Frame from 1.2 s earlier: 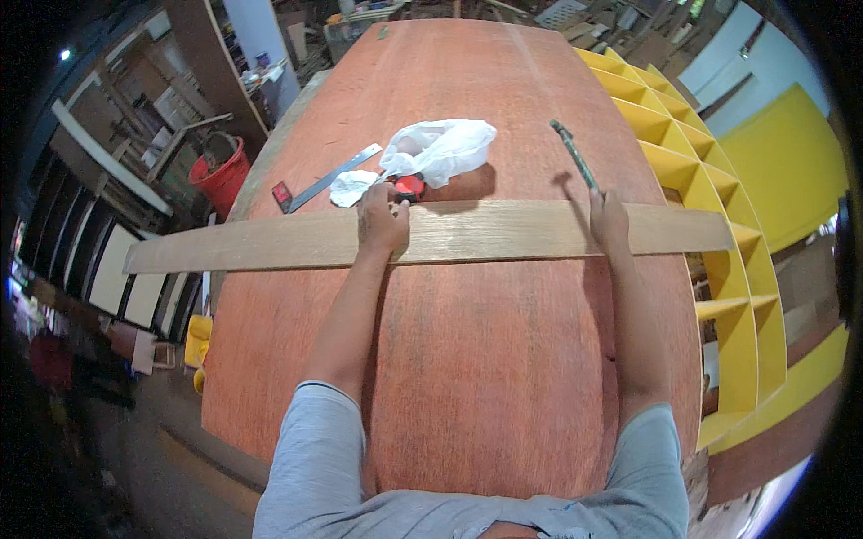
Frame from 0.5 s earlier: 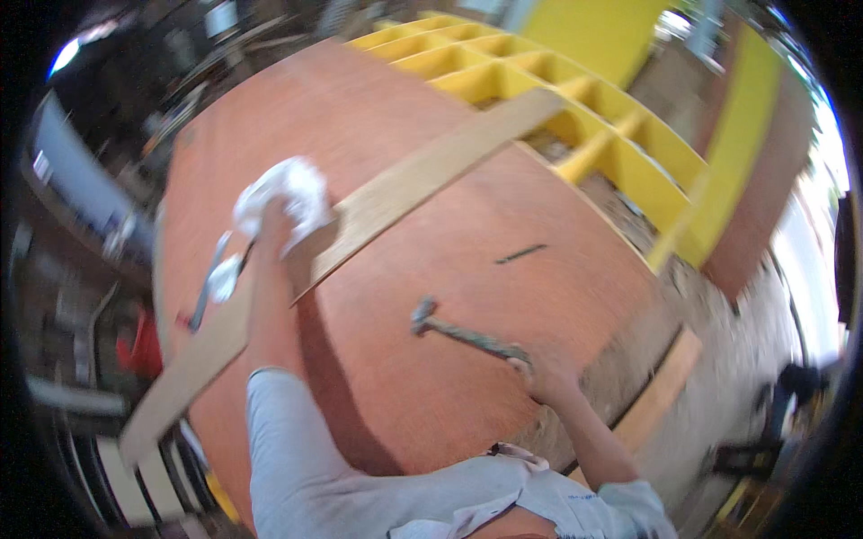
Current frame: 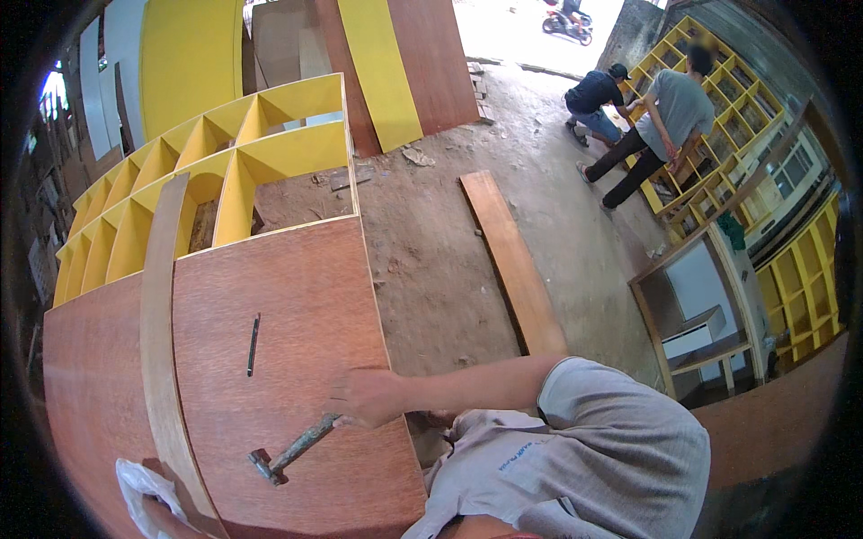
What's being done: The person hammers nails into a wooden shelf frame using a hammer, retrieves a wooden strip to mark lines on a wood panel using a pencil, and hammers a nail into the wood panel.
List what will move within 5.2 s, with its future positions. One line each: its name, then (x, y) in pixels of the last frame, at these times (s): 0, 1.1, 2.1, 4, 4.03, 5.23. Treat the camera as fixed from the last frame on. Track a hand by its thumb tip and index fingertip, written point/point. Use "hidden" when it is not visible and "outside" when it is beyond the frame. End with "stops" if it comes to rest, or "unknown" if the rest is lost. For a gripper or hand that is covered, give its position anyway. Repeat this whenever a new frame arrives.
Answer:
hammer with a dark green handle: (302, 443) (305, 427) (297, 426) (296, 406) (290, 416) (223, 291)
left hand: (147, 485)/(146, 482) outside outside (264, 502)/(259, 501) (265, 499)/(261, 497) (196, 322)/(192, 322)
right hand: (343, 426)/(335, 411) (344, 410)/(336, 389) (319, 426)/(294, 416) (316, 398)/(300, 380) (316, 397)/(304, 381) (263, 286)/(240, 273)

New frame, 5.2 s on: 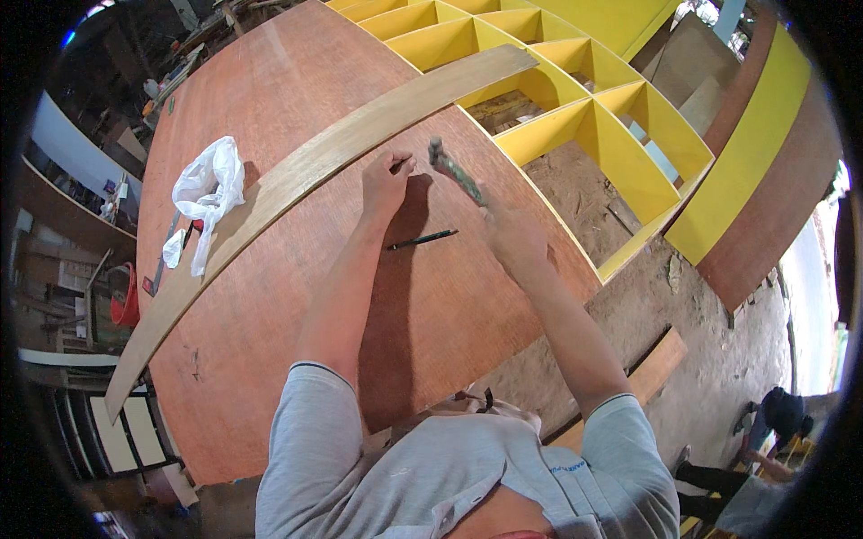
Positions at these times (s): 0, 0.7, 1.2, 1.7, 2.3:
hammer with a dark green handle: (460, 177) (485, 166) (481, 170) (457, 168) (467, 152)
small nail: (409, 163) (426, 166) (429, 166) stops
left hand: (413, 161)/(410, 156) (427, 166)/(423, 161) stops
right hand: (488, 217)/(487, 185) (504, 208)/(508, 178) (501, 213)/(504, 178) (491, 210)/(484, 176) (492, 203)/(492, 163)

